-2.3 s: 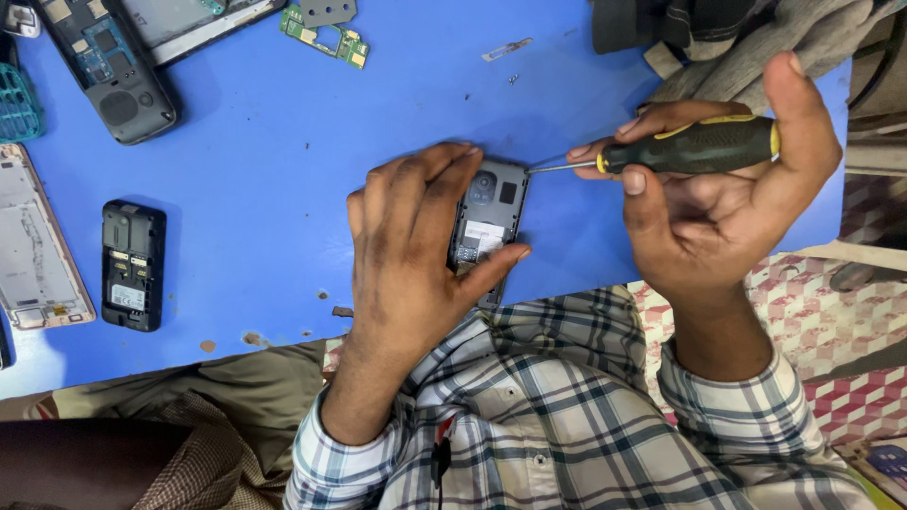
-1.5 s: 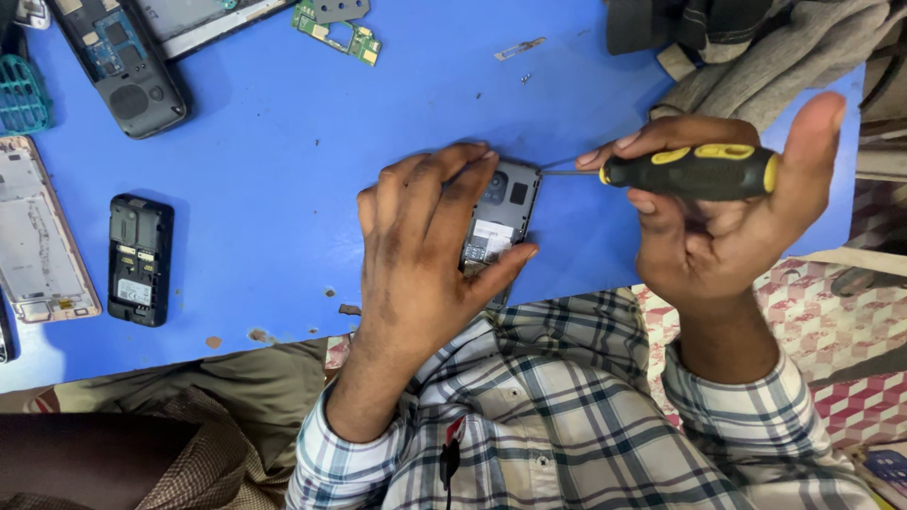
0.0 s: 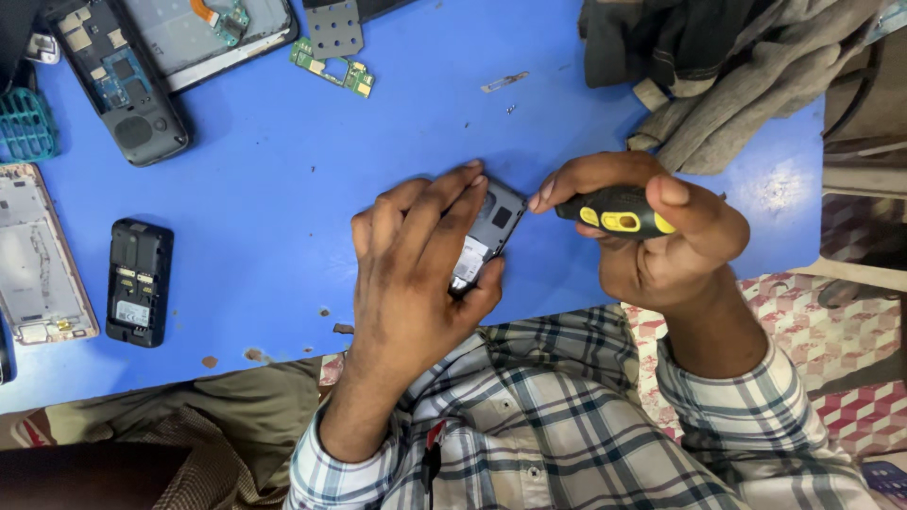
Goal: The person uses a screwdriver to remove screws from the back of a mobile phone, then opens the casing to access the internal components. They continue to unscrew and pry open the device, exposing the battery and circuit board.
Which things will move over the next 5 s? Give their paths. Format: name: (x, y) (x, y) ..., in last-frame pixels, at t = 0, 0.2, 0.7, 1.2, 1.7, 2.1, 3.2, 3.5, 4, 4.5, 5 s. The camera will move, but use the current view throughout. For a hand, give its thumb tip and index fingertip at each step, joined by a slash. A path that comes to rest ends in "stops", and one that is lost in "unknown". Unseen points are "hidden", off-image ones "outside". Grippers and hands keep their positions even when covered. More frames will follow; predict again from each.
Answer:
black and yellow screwdriver: (602, 211) (601, 208) (616, 212) (621, 212) (610, 205) (621, 182) (659, 155) (658, 167) (635, 194) (627, 207) (617, 224)
grey phone with white label: (475, 244) (471, 239) (473, 238) (474, 240) (465, 230) (469, 226) (472, 232) stops
left hand: (496, 268)/(480, 181) (485, 264)/(481, 179) (486, 266)/(482, 183) (486, 265)/(482, 185) (497, 254)/(500, 207) (498, 248)/(526, 205) (501, 253)/(516, 206) (506, 256)/(496, 202) stops
right hand: (587, 209)/(660, 176) (596, 209)/(663, 169) (599, 204)/(687, 174) (603, 222)/(696, 176) (587, 220)/(663, 156) (572, 204)/(688, 114) (612, 179)/(753, 106) (615, 193)/(751, 111) (595, 213)/(721, 131) (593, 220)/(706, 151) (587, 226)/(669, 180)

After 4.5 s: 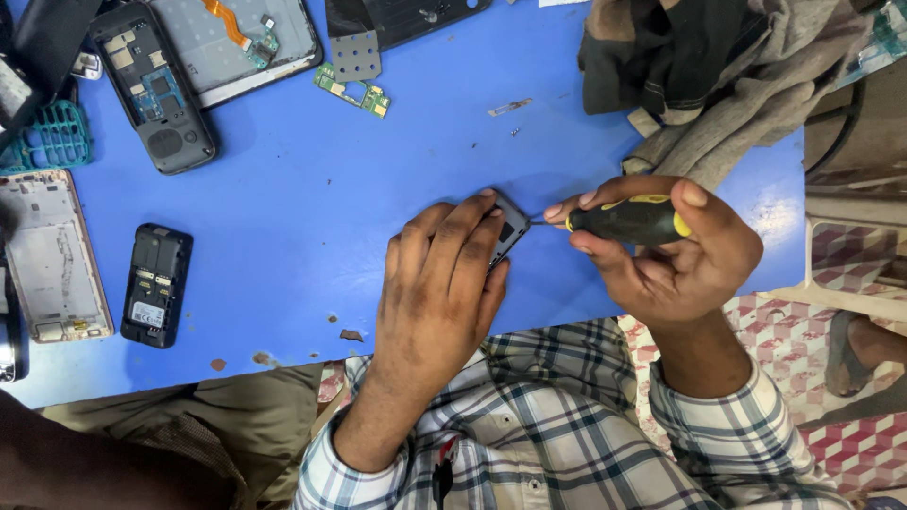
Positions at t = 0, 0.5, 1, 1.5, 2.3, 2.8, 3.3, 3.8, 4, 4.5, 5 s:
black and yellow screwdriver: (616, 221) (607, 235) (564, 248) (535, 255) (560, 230) (548, 243) (554, 230) (617, 203) (632, 207) (616, 215) (616, 218)
right hand: (587, 234)/(683, 171) (581, 238)/(651, 196) (569, 229)/(570, 238) (526, 284)/(508, 281) (524, 260)/(555, 208) (529, 261)/(513, 259) (500, 264)/(508, 234) (565, 233)/(649, 155) (585, 237)/(685, 159) (574, 249)/(650, 172) (576, 243)/(652, 174)

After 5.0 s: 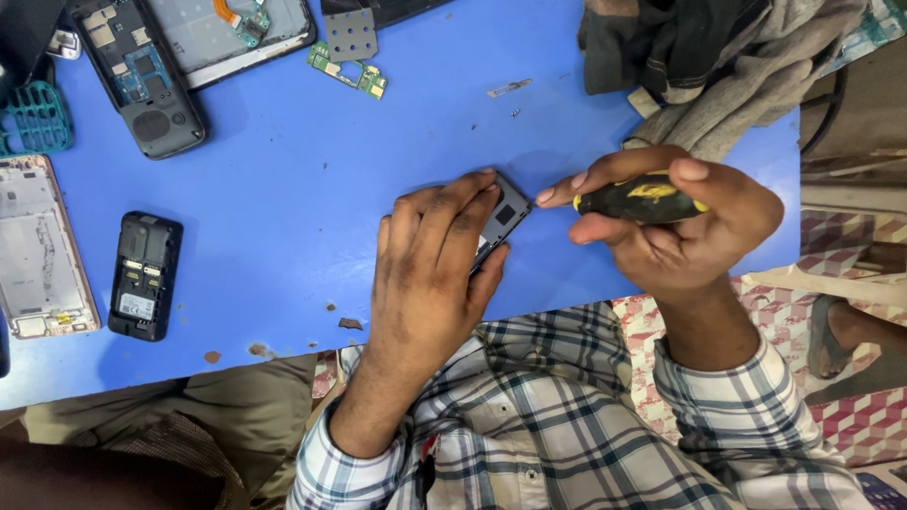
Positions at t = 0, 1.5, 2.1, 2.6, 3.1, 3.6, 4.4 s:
black and yellow screwdriver: (626, 200) (677, 195) (684, 192) (684, 194) (684, 196) (683, 197) (660, 192)
left hand: (505, 254)/(494, 190) (543, 220)/(527, 212) (546, 225)/(528, 221) (543, 226)/(528, 220) (542, 226)/(527, 220) (545, 227)/(528, 216) (513, 259)/(471, 190)
right hand: (582, 227)/(667, 152) (605, 233)/(754, 158) (618, 219)/(768, 154) (616, 226)/(762, 155) (619, 233)/(767, 153) (618, 230)/(767, 159) (600, 222)/(749, 161)

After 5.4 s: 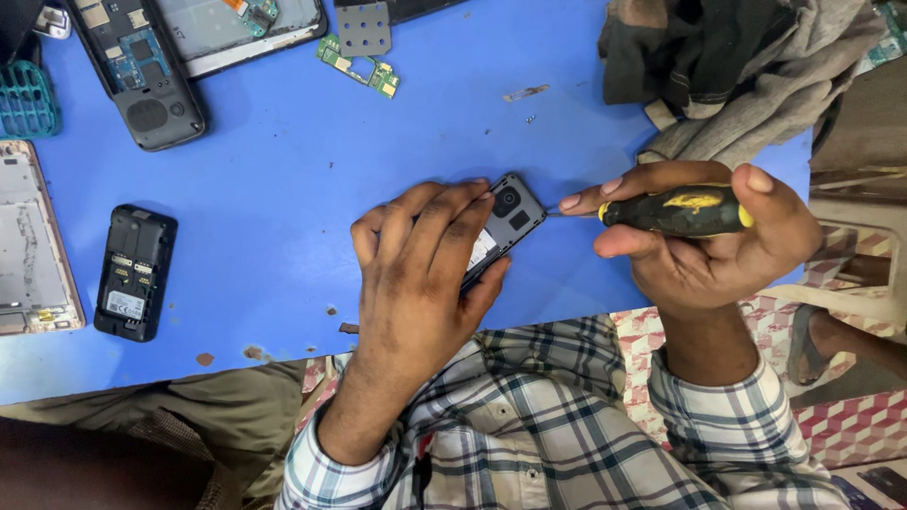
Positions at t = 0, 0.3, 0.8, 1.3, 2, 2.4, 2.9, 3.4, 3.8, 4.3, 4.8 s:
black and yellow screwdriver: (656, 211) (651, 212) (642, 215) (634, 217) (621, 236) (609, 221) (615, 198) (621, 177) (625, 183) (630, 190) (630, 196)
grey phone with white label: (482, 237) (481, 238) (479, 239) (478, 240) (477, 241) (485, 238) (494, 234) (500, 232) (500, 234) (501, 231) (510, 227)
right hand: (683, 222)/(744, 172) (662, 220)/(730, 162) (591, 239)/(714, 179) (586, 245)/(700, 186) (561, 238)/(648, 196) (557, 249)/(623, 168) (564, 229)/(583, 203) (574, 227)/(604, 179) (607, 224)/(634, 178) (620, 231)/(618, 202) (629, 236)/(611, 216)

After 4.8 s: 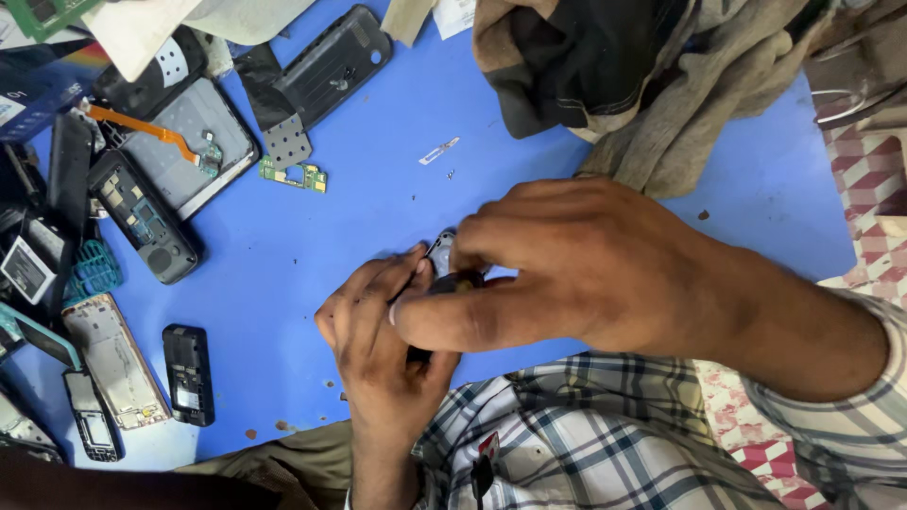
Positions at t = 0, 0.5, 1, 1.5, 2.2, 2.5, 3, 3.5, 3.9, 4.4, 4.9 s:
black and yellow screwdriver: (451, 285) (454, 277) (511, 238) (507, 241) (502, 227) (500, 228) (496, 234) (512, 295) (507, 305) (483, 309) (463, 338)
grey phone with white label: (434, 290) (429, 289) (435, 299) (430, 295) (418, 299) stops
left hand: (460, 318)/(424, 267) (452, 316)/(418, 266) (461, 320)/(425, 268) (454, 319)/(428, 274) (477, 324)/(461, 290) (475, 321)/(455, 289) stops
right hand: (474, 317)/(402, 324) (454, 312)/(392, 319) (476, 303)/(471, 193) (462, 272)/(465, 185) (469, 274)/(468, 167) (468, 275)/(469, 170) (469, 282)/(465, 177) (510, 318)/(497, 251) (506, 329)/(493, 282) (462, 342)/(426, 334) (471, 351)/(419, 369)

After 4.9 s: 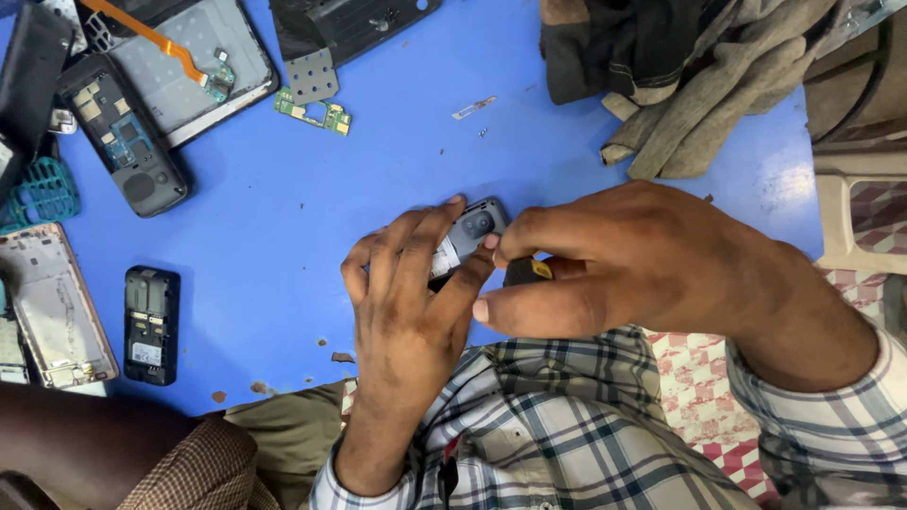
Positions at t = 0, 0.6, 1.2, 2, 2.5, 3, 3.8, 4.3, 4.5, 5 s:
black and yellow screwdriver: (527, 272) (535, 226) (516, 248) (559, 273) (517, 251) (540, 234) (536, 234) (641, 212) (629, 188) (628, 140)
grey phone with white label: (448, 252) (454, 240) (466, 235) (460, 231) (456, 229) (455, 228) (442, 235) (431, 274) (419, 285) (397, 312)
left hand: (478, 274)/(486, 243) (479, 263)/(478, 243) (492, 247)/(476, 228) (505, 246)/(498, 228) (506, 245)/(482, 211) (475, 253)/(462, 202) (479, 264)/(467, 249) (471, 298)/(451, 256) (458, 305)/(434, 268) (444, 315)/(390, 282)
right hand: (525, 292)/(490, 296) (526, 265)/(490, 242) (502, 275)/(470, 265) (511, 279)/(505, 268) (497, 253)/(453, 286) (520, 265)/(482, 276) (516, 285)/(484, 254) (619, 210)/(619, 191) (613, 190)/(606, 178) (637, 139)/(618, 140)

